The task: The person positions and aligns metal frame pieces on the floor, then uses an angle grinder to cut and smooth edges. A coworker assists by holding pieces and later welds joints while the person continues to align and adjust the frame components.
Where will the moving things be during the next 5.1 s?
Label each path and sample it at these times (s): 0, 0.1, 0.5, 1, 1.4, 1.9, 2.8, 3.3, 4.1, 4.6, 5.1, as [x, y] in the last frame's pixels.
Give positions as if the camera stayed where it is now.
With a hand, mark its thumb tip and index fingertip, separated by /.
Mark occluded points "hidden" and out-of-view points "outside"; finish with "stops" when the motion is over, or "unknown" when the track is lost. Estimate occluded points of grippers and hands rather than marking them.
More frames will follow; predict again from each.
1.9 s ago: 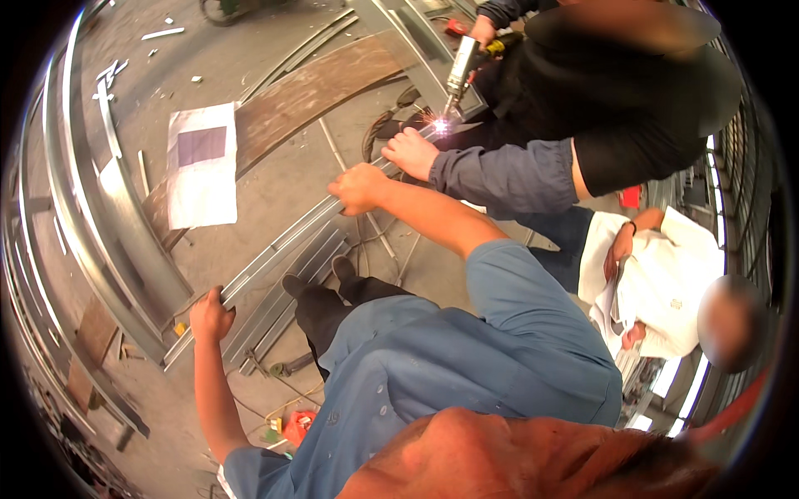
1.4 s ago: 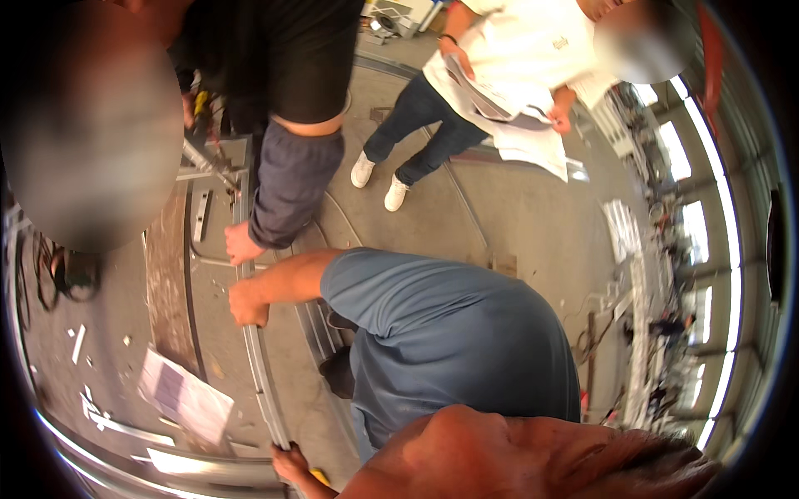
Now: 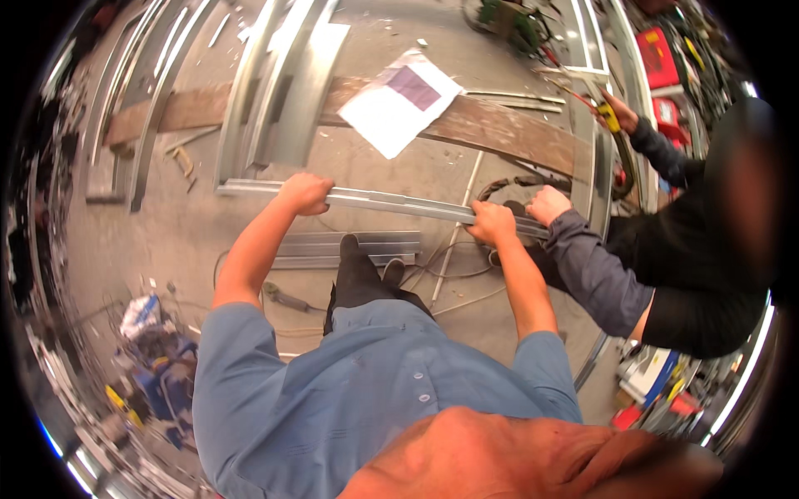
long silver metal bar: [397, 203] [387, 202] [363, 194] [366, 192] [368, 193] [375, 196] stops
right hand: [466, 225]/[474, 211] [467, 226]/[471, 210] [428, 182]/[410, 208] [426, 188]/[417, 205] [426, 189]/[421, 200] [429, 186]/[418, 200] [433, 189]/[427, 203] stops

